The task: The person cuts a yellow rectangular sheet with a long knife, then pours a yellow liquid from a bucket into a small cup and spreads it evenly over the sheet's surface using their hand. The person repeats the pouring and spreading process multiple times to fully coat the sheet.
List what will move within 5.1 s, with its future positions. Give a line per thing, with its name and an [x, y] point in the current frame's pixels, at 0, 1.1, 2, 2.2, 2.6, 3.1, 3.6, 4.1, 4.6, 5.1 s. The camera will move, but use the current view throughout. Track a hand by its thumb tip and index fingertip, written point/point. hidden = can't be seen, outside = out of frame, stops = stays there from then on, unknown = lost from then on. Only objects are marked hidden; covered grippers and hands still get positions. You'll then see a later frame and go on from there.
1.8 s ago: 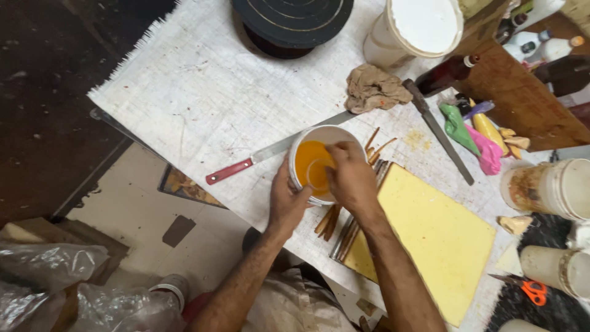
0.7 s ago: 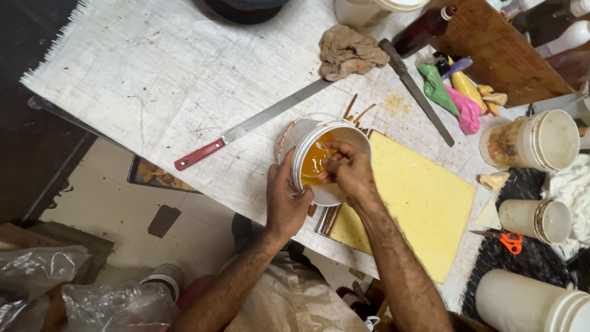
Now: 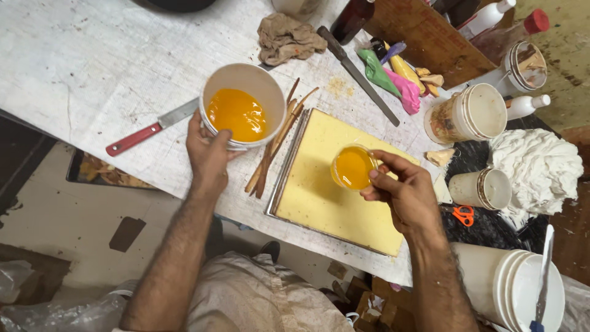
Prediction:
small clear plastic cup: [354, 168] [369, 150] [393, 109] [414, 122] [461, 151] [464, 153] [404, 116] [409, 114] [466, 152] [421, 143]
left hand: [228, 131]/[207, 106] [326, 185]/[303, 137] [350, 167]/[322, 125] [368, 194]/[350, 145] [408, 242]/[406, 190] [388, 193]/[380, 146] [336, 151]/[310, 110] [343, 149]/[318, 104] [400, 245]/[403, 191] [344, 167]/[324, 120]
right hand: [373, 174]/[373, 156] [387, 155]/[387, 139] [412, 115]/[413, 101] [432, 130]/[434, 118] [477, 160]/[480, 150] [479, 160]/[481, 150] [420, 122]/[424, 108] [425, 120]/[429, 106] [480, 161]/[486, 150] [437, 150]/[441, 138]

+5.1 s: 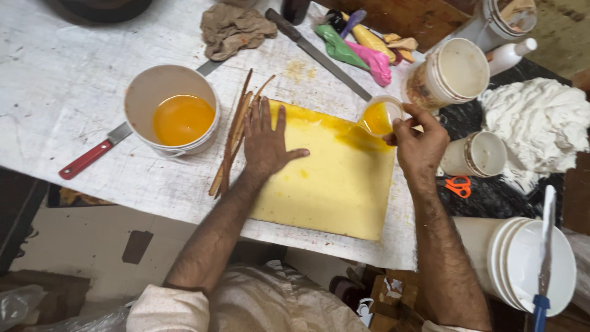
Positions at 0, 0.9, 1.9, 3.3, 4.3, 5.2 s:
white plastic bucket of yellow syrup: [172, 111] [172, 111] [172, 111] [200, 114] [173, 98] [171, 101]
small clear plastic cup: [381, 116] [427, 136] [376, 144] hidden [355, 147] [390, 142]
left hand: [309, 154]/[281, 107] [376, 223]/[372, 163] [332, 180]/[306, 123] [214, 162]/[171, 115] [186, 128]/[152, 118] [332, 178]/[300, 123]
right hand: [398, 121]/[402, 107] [442, 140]/[448, 128] [384, 153]/[382, 146] [220, 122]/[215, 114] [371, 152]/[369, 135] [408, 148]/[410, 133]

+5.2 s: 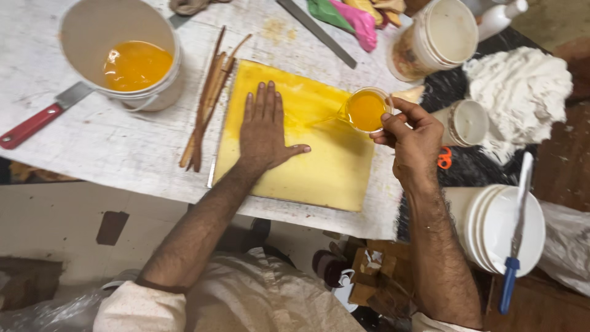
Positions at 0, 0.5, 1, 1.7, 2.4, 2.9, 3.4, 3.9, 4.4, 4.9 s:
white plastic bucket of yellow syrup: [124, 53] [124, 53] [124, 53] [124, 53] [124, 53] [124, 53] [124, 53] [124, 53] [135, 49] [143, 65]
small clear plastic cup: [368, 110] [413, 134] [334, 107] [394, 135] [334, 130] [327, 129] [395, 160] [285, 147] [365, 118] [310, 103]
left hand: [309, 149]/[276, 91] [357, 213]/[355, 153] [268, 149]/[237, 95] [340, 194]/[324, 131] [269, 162]/[234, 107] [280, 166]/[240, 108] [340, 239]/[341, 175] [266, 187]/[222, 133] [141, 77]/[118, 94] [163, 122]/[108, 74]
right hand: [385, 115]/[388, 100] [430, 140]/[434, 127] [351, 113]/[355, 95] [411, 142]/[417, 128] [350, 134]/[354, 121] [344, 131]/[348, 119] [410, 166]/[411, 157] [300, 163]/[295, 160] [373, 125]/[385, 116] [168, 67]/[157, 55]

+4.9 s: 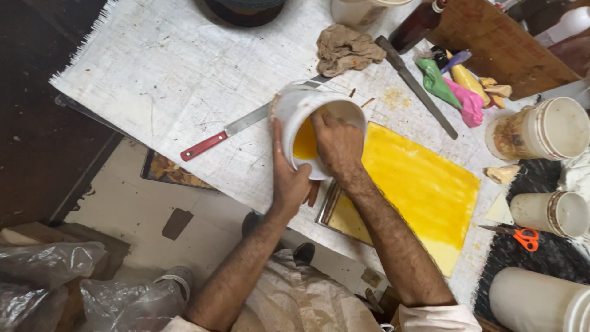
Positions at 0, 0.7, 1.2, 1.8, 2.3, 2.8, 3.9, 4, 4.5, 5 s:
white plastic bucket of yellow syrup: [318, 129] [369, 146] [310, 113] [300, 140] stops
small clear plastic cup: [431, 181] [362, 147] [426, 206] [404, 211] [440, 225] [522, 266] [440, 219] [454, 229] [532, 276] [484, 260]
left hand: [307, 170]/[278, 125] [347, 178]/[325, 126] [305, 142]/[275, 121] [364, 233]/[343, 173] [377, 239]/[350, 182] [465, 316]/[441, 252] [373, 233]/[340, 182] [391, 248]/[356, 195] [485, 327]/[450, 270] [455, 278]/[407, 253]
right hand: [321, 128]/[317, 118] [381, 156]/[382, 137] [446, 212]/[444, 193] [425, 219]/[423, 199] [459, 234]/[460, 215] [543, 279]/[546, 259] [458, 227]/[461, 208] [472, 237]/[476, 218] [552, 287]/[558, 270] [503, 269]/[507, 251]

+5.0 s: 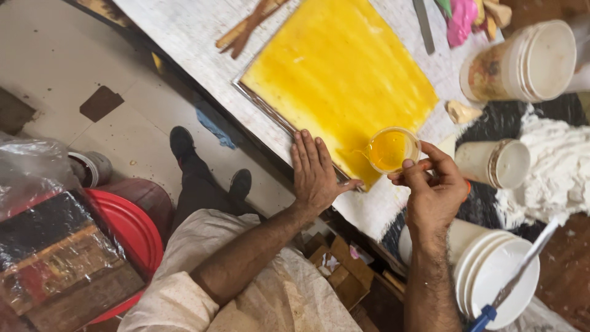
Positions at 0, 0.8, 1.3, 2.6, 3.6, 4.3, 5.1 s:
small clear plastic cup: [393, 151] [336, 61] [410, 157] [305, 47] [406, 161] [411, 75] [339, 17]
left hand: [362, 185]/[317, 139] [302, 110]/[240, 54] [365, 188]/[319, 140] [308, 107]/[236, 69] [320, 183]/[322, 124] outside outside
right hand: [408, 161]/[419, 144] [354, 73]/[361, 48] [424, 170]/[437, 154] [324, 56]/[331, 39] [408, 175]/[417, 170] [410, 91]/[426, 95] outside

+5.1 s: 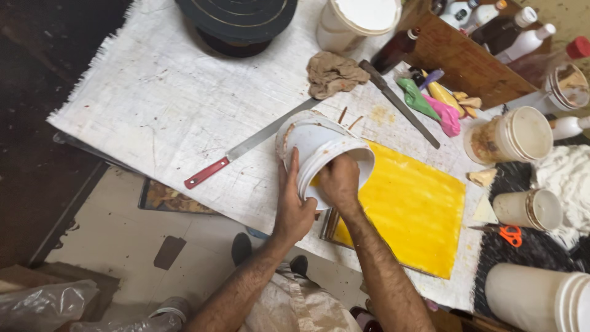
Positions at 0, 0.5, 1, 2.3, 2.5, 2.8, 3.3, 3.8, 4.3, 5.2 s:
white plastic bucket of yellow syrup: [323, 159] [361, 171] [287, 130] [288, 124] stops
small clear plastic cup: [408, 192] [368, 179] [431, 227] [458, 156] [456, 192] [452, 181] [479, 189] [485, 175] [496, 193] [512, 199]
left hand: [308, 201]/[294, 148] [353, 202]/[333, 152] [296, 164]/[259, 149] [390, 187]/[369, 139] [390, 250]/[376, 191] [394, 237]/[366, 183] [410, 241]/[399, 183] [410, 215]/[385, 161] [425, 272]/[417, 213] [441, 244]/[426, 190]
right hand: [322, 162]/[324, 155] [387, 188]/[387, 175] [451, 236]/[450, 220] [477, 164]/[480, 152] [475, 199]/[477, 185] [471, 190]/[474, 177] [498, 200]/[505, 188] [501, 186]/[509, 175] [511, 201]/[516, 191] [527, 209]/[536, 199]

